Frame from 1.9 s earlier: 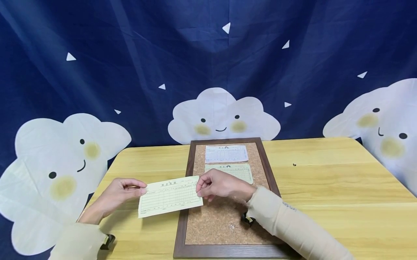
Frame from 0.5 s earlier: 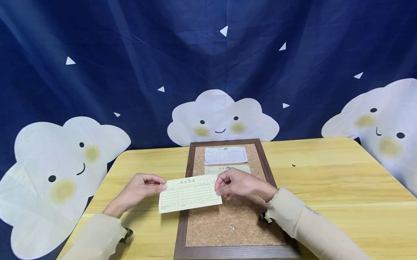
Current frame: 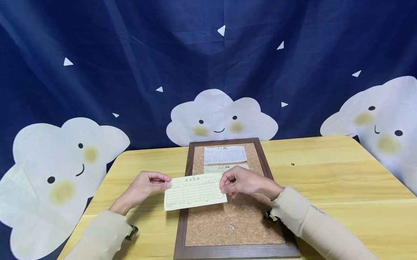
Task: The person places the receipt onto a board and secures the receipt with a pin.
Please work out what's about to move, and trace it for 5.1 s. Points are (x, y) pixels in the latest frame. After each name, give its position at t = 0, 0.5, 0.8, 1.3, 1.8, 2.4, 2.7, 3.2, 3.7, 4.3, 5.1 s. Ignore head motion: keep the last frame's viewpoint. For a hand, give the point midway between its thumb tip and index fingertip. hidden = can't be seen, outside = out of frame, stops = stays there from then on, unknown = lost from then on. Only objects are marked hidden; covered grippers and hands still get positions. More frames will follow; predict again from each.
pale yellow receipt: (195, 191) (204, 190) (207, 189) (214, 190) (221, 190) (225, 192) (226, 193) (226, 195) (227, 198) (228, 200) (229, 202)
left hand: (168, 185) (176, 183) (180, 182) (186, 183) (194, 183) (199, 184) (200, 187) (201, 188) (202, 190) (203, 195) (205, 197)
right hand: (222, 194) (229, 193) (233, 193) (239, 193) (245, 193) (248, 192) (248, 193) (245, 190) (247, 193) (247, 195) (248, 198)

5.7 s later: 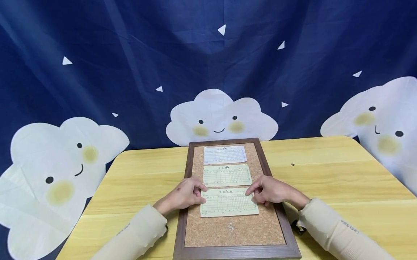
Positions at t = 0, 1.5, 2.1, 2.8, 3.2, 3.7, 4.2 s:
right hand: (249, 200) (256, 189) (266, 182) (279, 171) (293, 161) (297, 160) (294, 164)

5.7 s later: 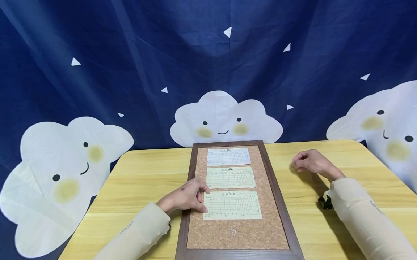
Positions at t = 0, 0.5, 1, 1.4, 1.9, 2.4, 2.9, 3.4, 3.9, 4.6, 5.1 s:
small metal pin: (294, 165) (290, 163) (284, 165) (282, 165) (275, 167) (272, 167) (268, 168) (264, 168) (258, 170) (251, 171) (247, 173)
right hand: (294, 166) (289, 163) (284, 166) (282, 165) (277, 167) (273, 167) (269, 168) (265, 168) (259, 171) (252, 173) (248, 174)

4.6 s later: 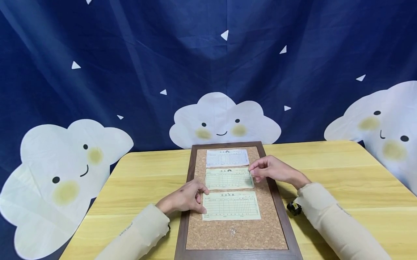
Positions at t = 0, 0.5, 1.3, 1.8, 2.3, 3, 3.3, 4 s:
small metal pin: (250, 172) (246, 173) (238, 179) (233, 181) (229, 185) (227, 188) (225, 190) (225, 192)
right hand: (250, 173) (247, 175) (239, 180) (233, 183) (229, 186) (227, 188) (226, 191) (225, 194)

